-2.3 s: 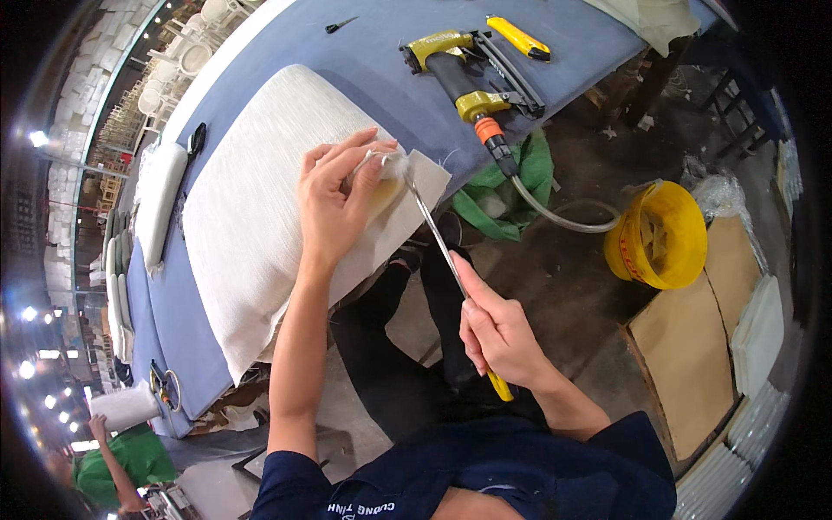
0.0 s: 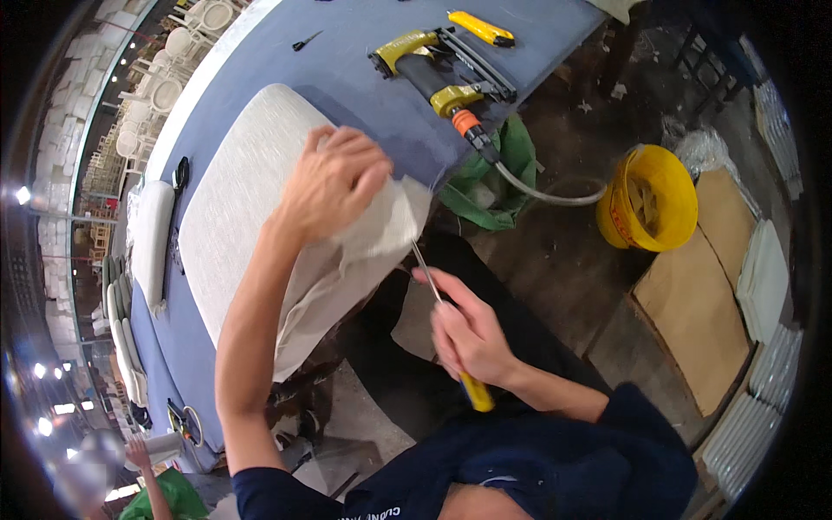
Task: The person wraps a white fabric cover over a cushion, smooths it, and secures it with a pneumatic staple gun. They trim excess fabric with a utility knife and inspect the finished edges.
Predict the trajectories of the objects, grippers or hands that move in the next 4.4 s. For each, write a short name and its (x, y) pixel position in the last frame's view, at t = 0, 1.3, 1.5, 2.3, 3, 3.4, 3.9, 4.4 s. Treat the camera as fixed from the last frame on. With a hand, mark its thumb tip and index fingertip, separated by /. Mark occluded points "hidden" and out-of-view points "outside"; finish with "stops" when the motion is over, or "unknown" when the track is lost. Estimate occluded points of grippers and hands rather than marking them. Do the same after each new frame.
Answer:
white fabric-covered cushion: (266, 221) (276, 229) (287, 213) (339, 169) (339, 164) (340, 165) (345, 168) (353, 170)
yellow and blue screwdriver: (449, 325) (376, 88) stops
left hand: (383, 179)/(383, 179) (352, 250)/(366, 203) (356, 250)/(371, 202) (395, 255)/(401, 208) (401, 249)/(413, 209) (401, 256)/(419, 196) (399, 262)/(393, 194) (391, 242)/(365, 240)
right hand: (444, 311)/(421, 277) (397, 245)/(402, 217) (392, 233)/(406, 229) (426, 235)/(441, 239) (435, 261)/(453, 257) (436, 245)/(456, 249) (433, 258)/(450, 256) (434, 254)/(452, 251)

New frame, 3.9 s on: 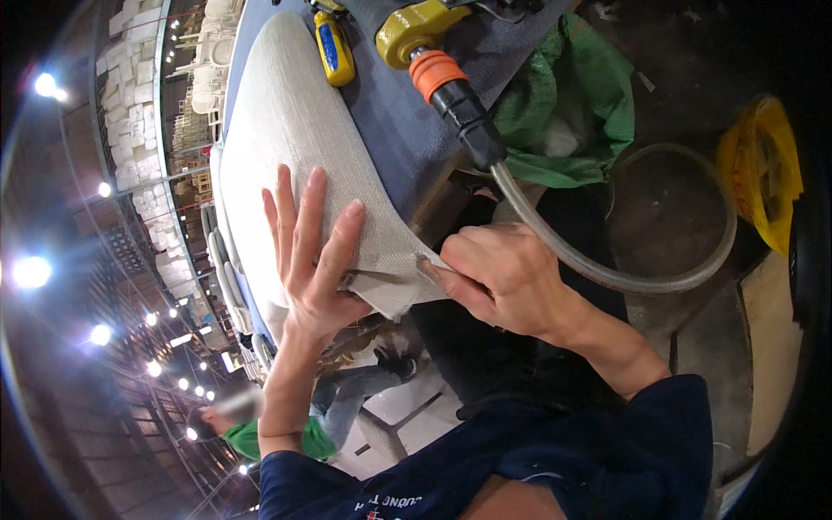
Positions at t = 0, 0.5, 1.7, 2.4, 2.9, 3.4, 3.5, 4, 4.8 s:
white fabric-covered cushion: (302, 175) (309, 178) (278, 192) (269, 221) (277, 230) (282, 213) (278, 222) (280, 225) (268, 189)
yellow pneumatic staple gun: (416, 26) (416, 26) (416, 26) outside (478, 344) (490, 302) (490, 291) outside outside
left hand: (405, 264)/(365, 198) (371, 262)/(347, 255) (415, 236)/(380, 160) (414, 198)/(423, 146) (390, 207)/(402, 166) (406, 217)/(410, 178) (406, 211)/(408, 170) (369, 205)/(330, 150) (376, 141)/(397, 123)
right hand: (438, 271)/(462, 269) (441, 264)/(466, 261) (387, 268)/(412, 255) outside (433, 345)/(441, 312) (447, 300)/(461, 271) (449, 293)/(460, 267) outside (423, 194)/(441, 200)

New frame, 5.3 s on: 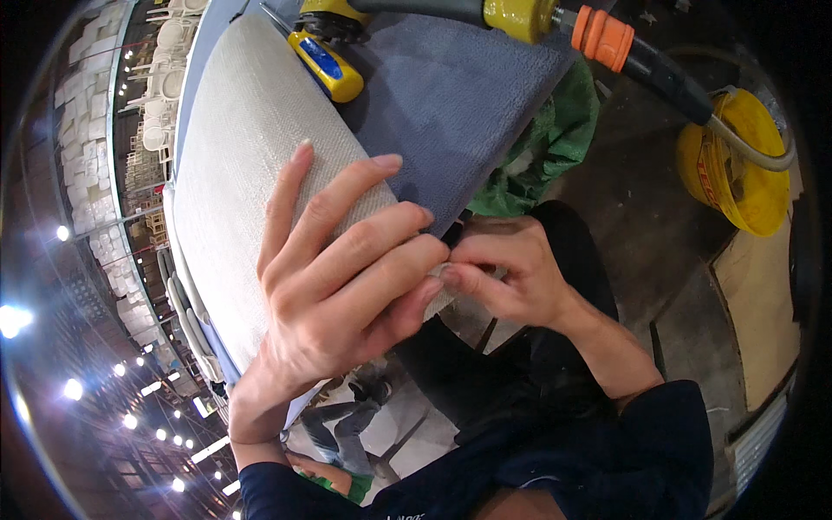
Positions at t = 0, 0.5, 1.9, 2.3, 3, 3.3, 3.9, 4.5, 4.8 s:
white fabric-covered cushion: (266, 188) (281, 199) (257, 274) (254, 277) (275, 275) (263, 295) (274, 317) (295, 317) (295, 312)
yellow and blue screwdriver: (316, 57) (316, 57) (316, 57) (316, 57) (316, 57) (296, 45) (470, 391) (480, 405) (489, 409)
yellow pneumatic staple gun: (429, 10) (429, 10) (515, 305) (506, 311) outside outside stops
left hand: (436, 293)/(419, 246) (410, 276)/(434, 198) (415, 223)/(430, 176) (413, 222)/(421, 175) (437, 199)/(375, 140) (312, 328)/(273, 309) (349, 317)/(267, 299) (367, 313)/(268, 301) (371, 313)/(273, 300)
right hand: (439, 282)/(448, 277) (446, 269)/(456, 264) (474, 314)/(488, 288) (472, 330)/(479, 293) outside (330, 27)/outside (596, 416)/(564, 380) (629, 461)/(542, 458) (602, 501)/(522, 498)

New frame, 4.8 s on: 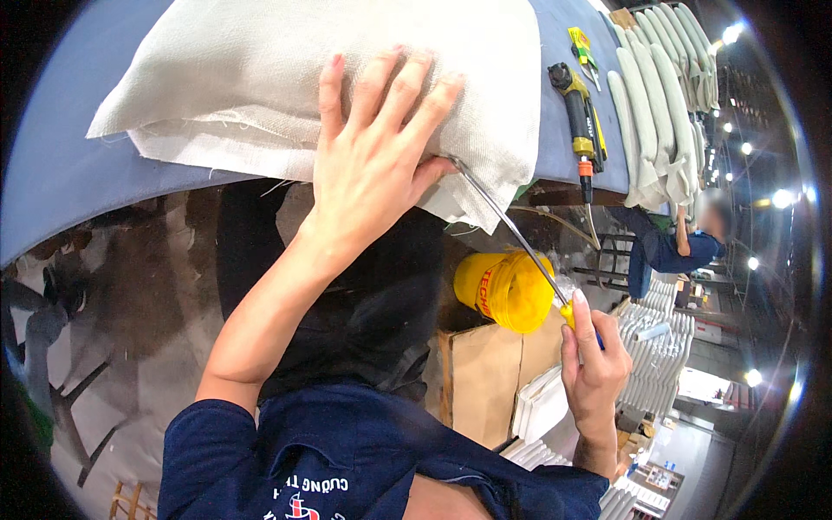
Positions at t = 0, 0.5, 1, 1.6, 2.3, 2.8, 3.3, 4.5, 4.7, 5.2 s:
white fabric-covered cushion: (338, 84) (346, 78) (351, 60) (356, 63) (364, 40) (365, 61) (415, 68) (413, 72) (413, 72) (416, 54)
yellow and blue screwdriver: (536, 260) (598, 152) (588, 185) (576, 185) (525, 235) (474, 234) (493, 294) (586, 99) (566, 105) (566, 105)
left hand: (440, 166)/(459, 83) (434, 168)/(456, 84) (424, 144)/(452, 83) (423, 150)/(454, 89) (188, 23)/(171, 2) (150, 166)/(124, 127) (470, 122)/(460, 117) (455, 259)/(448, 254) (496, 207)/(484, 195) (514, 101)/(509, 87)
right hand: (567, 333)/(576, 295) (657, 180)/(641, 146) (642, 208)/(633, 170) (630, 214)/(622, 176) (566, 192)/(568, 189) (495, 223)/(489, 222) (482, 275)/(490, 260) (596, 125)/(596, 131) (553, 163)/(531, 174) (463, 183)/(447, 197)

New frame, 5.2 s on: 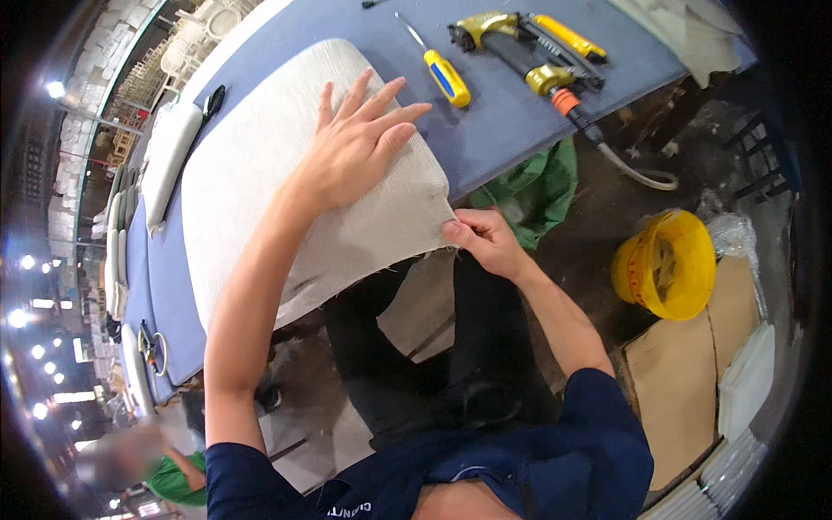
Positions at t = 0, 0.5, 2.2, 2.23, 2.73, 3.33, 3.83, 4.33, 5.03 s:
yellow pneumatic staple gun: (524, 55) (524, 55) (461, 277) (460, 277) (461, 251) (449, 274) (447, 250) (438, 282) (431, 270)
left hand: (407, 129)/(418, 108) (434, 221)/(451, 169) (400, 201)/(446, 148) (400, 201)/(446, 147) (377, 142)/(391, 102) (392, 212)/(422, 161) (340, 148)/(349, 99) (374, 220)/(400, 177) (330, 194)/(349, 133)
right hand: (443, 228)/(454, 243) (448, 244)/(453, 244) (437, 281)/(450, 254) (437, 281)/(449, 255) (441, 265)/(451, 234) (422, 280)/(433, 261) (420, 264)/(434, 241) (410, 285)/(420, 260) (399, 281)/(413, 260)

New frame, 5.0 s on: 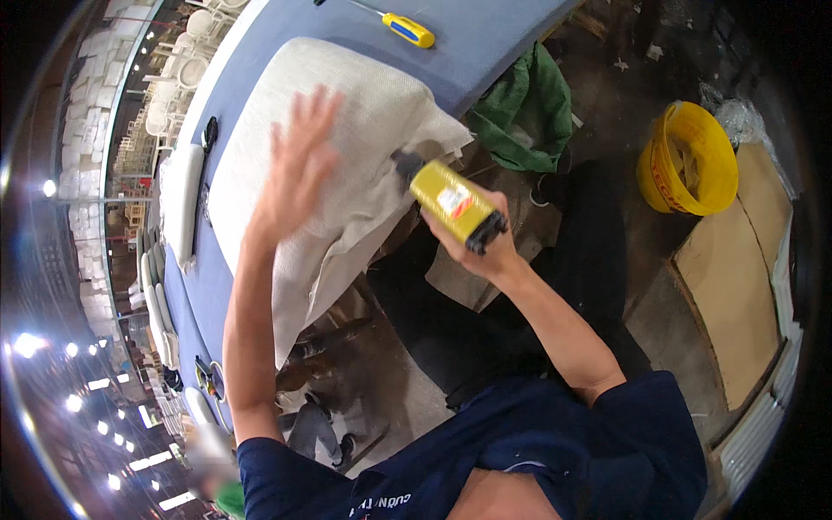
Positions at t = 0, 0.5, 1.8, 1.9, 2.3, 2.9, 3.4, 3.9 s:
white fabric-covered cushion: (318, 175) (328, 164) (325, 173) (326, 175) (326, 170) (332, 171) (332, 171) (350, 179)
yellow and blue screwdriver: (397, 25) (397, 25) (397, 25) (397, 25) (397, 25) (397, 25) (368, 14) (439, 191)
yellow pneumatic staple gun: (452, 201) (441, 235) (433, 259) (424, 263) (415, 268) outside outside outside
left hand: (336, 156)/(336, 98) (367, 189)/(370, 138) (363, 211)/(367, 160) (358, 215)/(368, 161) (348, 223)/(370, 163) (423, 247)/(382, 210) (337, 327)/(316, 307) (358, 239)/(271, 229)
right hand: (424, 219)/(431, 197) (420, 243)/(422, 216) (411, 267)/(412, 240) (404, 269)/(407, 243) (395, 274)/(397, 242) outside (393, 19)/(406, 2) (542, 162)/(481, 138)

